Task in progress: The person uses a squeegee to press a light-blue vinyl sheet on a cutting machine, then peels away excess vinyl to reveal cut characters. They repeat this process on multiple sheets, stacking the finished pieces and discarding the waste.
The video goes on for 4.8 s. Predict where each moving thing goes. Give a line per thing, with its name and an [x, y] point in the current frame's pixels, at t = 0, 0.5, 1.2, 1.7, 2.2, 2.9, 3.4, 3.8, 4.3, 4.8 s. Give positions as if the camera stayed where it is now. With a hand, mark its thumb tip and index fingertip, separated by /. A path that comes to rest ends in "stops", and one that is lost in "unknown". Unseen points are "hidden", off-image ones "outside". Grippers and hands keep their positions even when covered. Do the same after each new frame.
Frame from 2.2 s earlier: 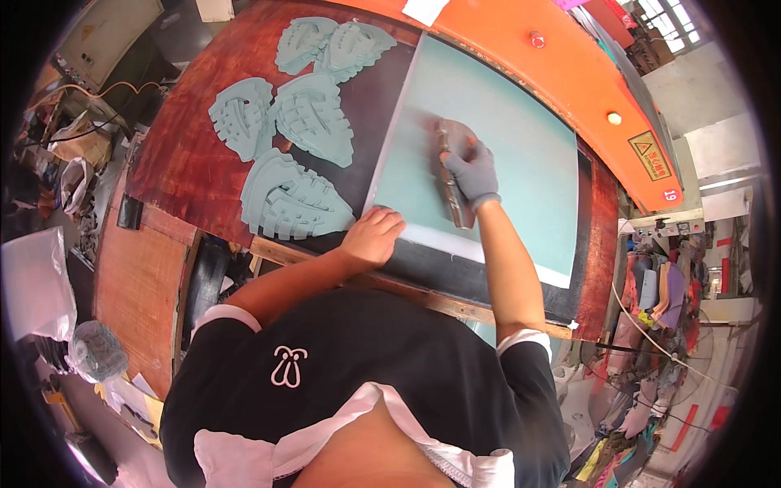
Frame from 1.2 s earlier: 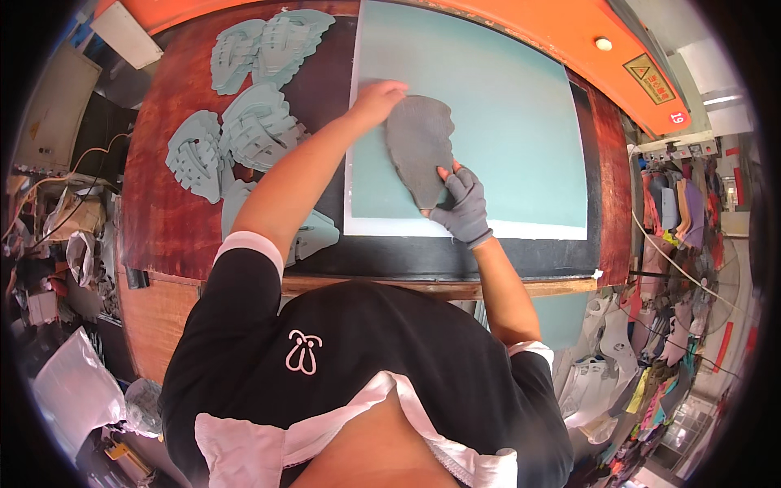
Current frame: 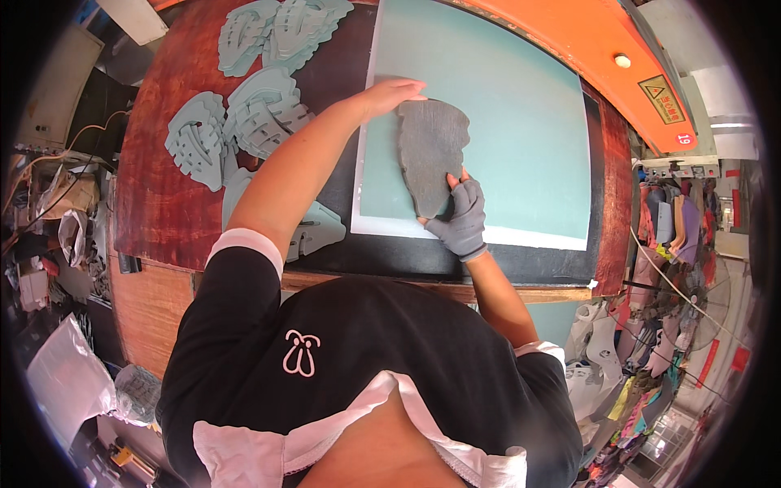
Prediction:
gray metal cutting die: [431, 152] [428, 151] [430, 150] [430, 149] [416, 142] stops
red wooden sliding table with black mat: [381, 144] [381, 144] [381, 144] [381, 144] [381, 144] [396, 143] [413, 167] [437, 205] [460, 223] [444, 219]
left hand: [418, 87]/[424, 87] [392, 63]/[399, 62] [400, 81]/[408, 78] [406, 83]/[409, 71] [347, 204]/[350, 182] [331, 270]/[336, 261] [340, 253]/[333, 252] [352, 238]/[339, 241] [356, 213]/[347, 217] [354, 203]/[343, 207]
right hand: [425, 217]/[452, 175] [423, 215]/[450, 175] [425, 215]/[450, 174] [425, 214]/[450, 172] [444, 249]/[459, 230] [487, 278]/[492, 276] [489, 262]/[492, 269] [545, 249]/[537, 244] [543, 235]/[542, 231] [503, 224]/[505, 219]

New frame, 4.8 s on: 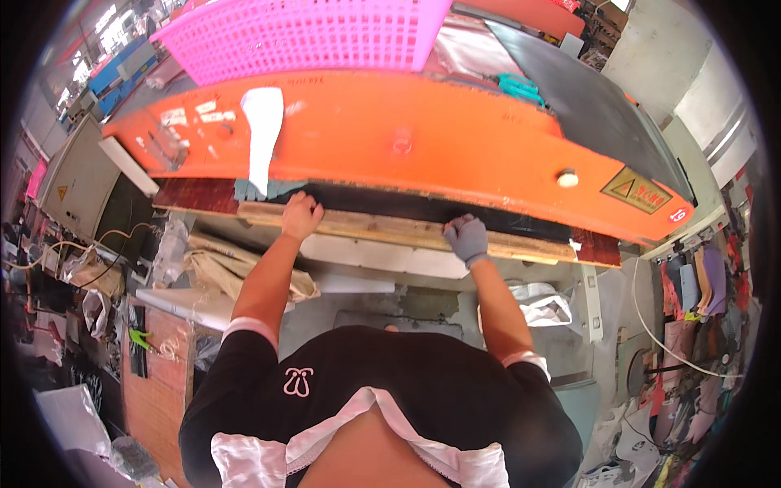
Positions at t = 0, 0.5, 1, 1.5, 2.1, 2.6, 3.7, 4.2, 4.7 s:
gray metal cutting die: [374, 185] [374, 185] [365, 259] [384, 290] [410, 306] [401, 316] [374, 335] hidden hidden
red wooden sliding table with black mat: [384, 216] [335, 262] [282, 331] [282, 331] [282, 331] [282, 331] [363, 404] [395, 394] [405, 392]
left hand: [319, 208]/[312, 212] [306, 296]/[295, 302] [297, 385]/[292, 383] [318, 385]/[313, 365] [319, 387]/[311, 366] [319, 390]/[310, 366] [335, 407]/[328, 398] [316, 380]/[312, 382] [310, 372]/[304, 371]
right hand: [446, 230]/[451, 231] [445, 315]/[451, 321] [317, 298]/[352, 267] [344, 318]/[369, 288] [373, 329]/[405, 302] [386, 329]/[416, 304] [392, 408]/[397, 404] [514, 378]/[508, 373] [415, 385]/[426, 379]

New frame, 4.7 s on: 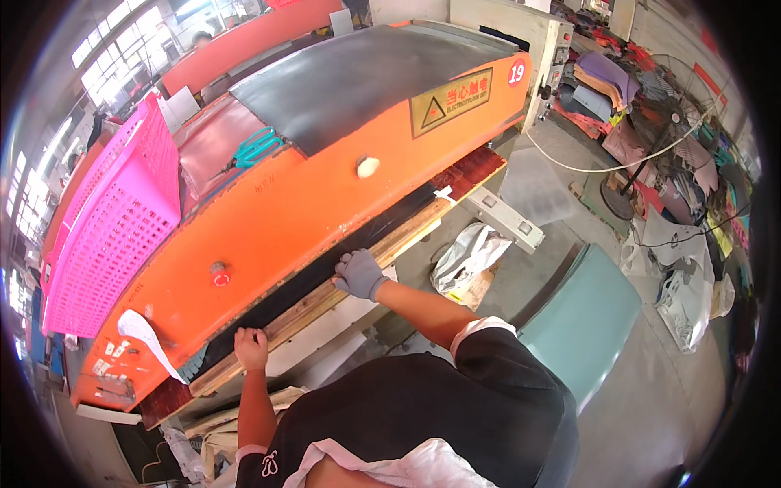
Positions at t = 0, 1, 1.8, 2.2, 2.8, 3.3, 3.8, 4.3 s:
gray metal cutting die: hidden [332, 314] [398, 297] [408, 296] [414, 294] [391, 298] stops
red wooden sliding table with black mat: [320, 283] [292, 434] [316, 452] [316, 452] [316, 452] [368, 446] [406, 428] [414, 431]
left hand: [259, 331]/[256, 336] [369, 455]/[361, 462] [388, 452]/[366, 440] [388, 453]/[366, 440] [386, 452]/[364, 439] [374, 445]/[354, 434] [418, 459]/[400, 463] [409, 456]/[387, 460]
right hand: [334, 281]/[344, 274] [339, 376]/[341, 338] [379, 369]/[380, 330] [389, 367]/[391, 328] [418, 360]/[426, 330] [463, 425]/[470, 425] [518, 310]/[506, 306] [466, 399]/[471, 387]

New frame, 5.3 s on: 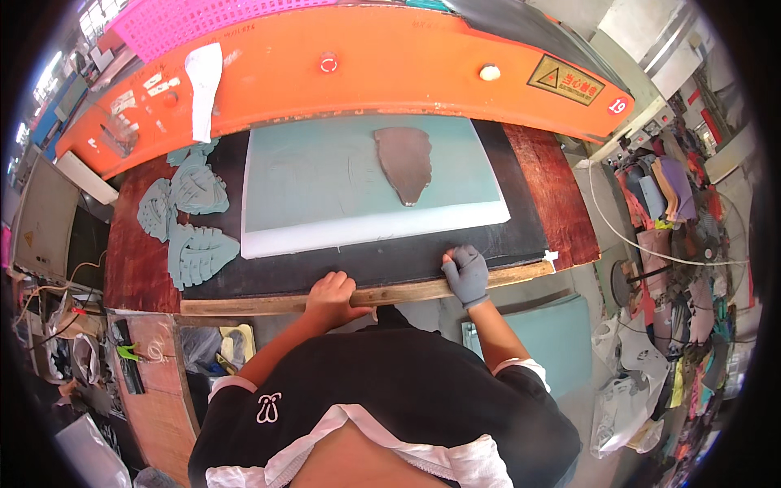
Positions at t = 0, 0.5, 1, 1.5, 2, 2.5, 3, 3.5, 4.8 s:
gray metal cutting die: [404, 162] [411, 206] [452, 206] [463, 219] stops
red wooden sliding table with black mat: [348, 205] [362, 257] [362, 257] [362, 257] [362, 257] [379, 265] [375, 288] [379, 302] [376, 362]
left hand: [366, 312]/[348, 295] [390, 330]/[381, 298] [393, 334]/[384, 303] [392, 335]/[384, 305] [393, 342]/[391, 308] [386, 333]/[391, 304] [384, 355]/[380, 342] [378, 384]/[369, 383] [418, 465]/[402, 464]
right hand: [444, 258]/[451, 254] [393, 250]/[425, 211] [456, 236]/[470, 209] [459, 251]/[479, 218] [523, 250]/[526, 244] [481, 355]/[487, 356] [473, 351]/[479, 352] [579, 303]/[563, 299] [492, 440]/[501, 433]

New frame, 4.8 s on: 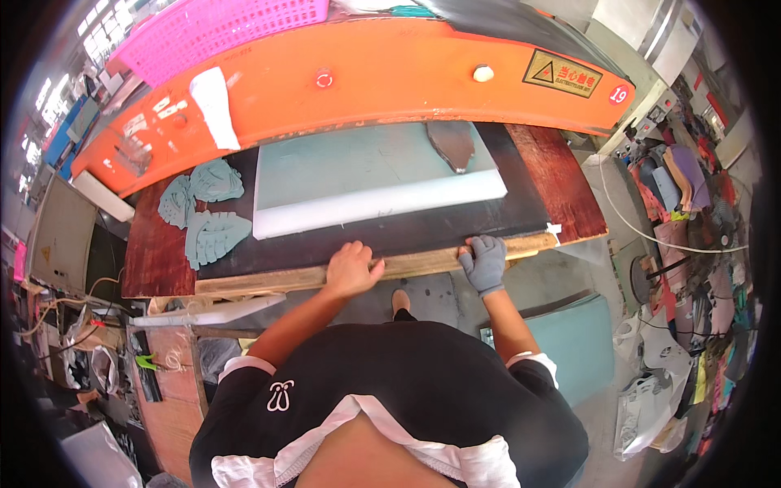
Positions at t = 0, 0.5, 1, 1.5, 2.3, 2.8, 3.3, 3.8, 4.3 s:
gray metal cutting die: [450, 142] [488, 196] [486, 208] [547, 221] [589, 243] stops
light-blue vinyl sheet: [372, 163] [372, 163] [372, 163] [372, 231] [369, 246] [355, 242] [344, 234] [329, 249] [347, 240]
red wooden sliding table with black mat: [361, 201] [336, 261] stops
bunch of light-blue slotted cutouts: hidden hidden hidden hidden [316, 320] [311, 314] [328, 237] [337, 117] [342, 305]
left hand: [380, 263]/[365, 261] [396, 319]/[386, 315] [397, 292]/[389, 261] [393, 328]/[386, 296] [295, 342]/[309, 335] [289, 337]/[313, 329] [295, 346]/[314, 347] [289, 351]/[311, 346] [338, 339]/[366, 333]
right hand: [460, 250]/[469, 241] [465, 220]/[496, 197] [468, 237]/[494, 204] [549, 226]/[550, 212] [428, 301]/[432, 269] [316, 343]/[301, 320] [334, 205]/[339, 216] [350, 119]/[349, 124] [370, 343]/[353, 328]

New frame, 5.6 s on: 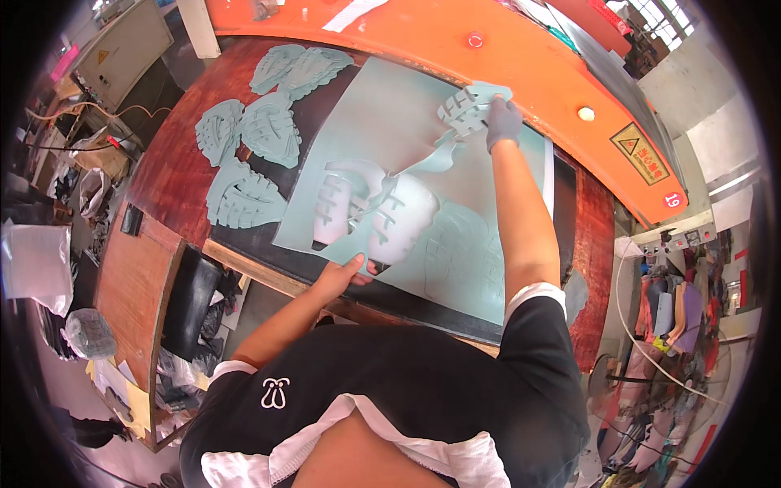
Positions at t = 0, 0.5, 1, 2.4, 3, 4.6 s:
light-blue vinyl sheet: [426, 183] [420, 188] [409, 189] [434, 190] [426, 186] [438, 184]
bunch of light-blue slotted cutouts: [467, 112] [428, 124] [348, 84] [447, 252] [488, 183] [525, 200]
left hand: [359, 256]/[368, 269] [400, 243]/[396, 207] [402, 252]/[400, 219] [424, 281]/[435, 286] [420, 284]/[423, 283] [464, 301]/[469, 307]
right hand: [498, 96]/[489, 99] [465, 104]/[455, 110] [368, 43]/[372, 52] [450, 287]/[449, 274] [525, 161]/[516, 166] [558, 175]/[551, 182]

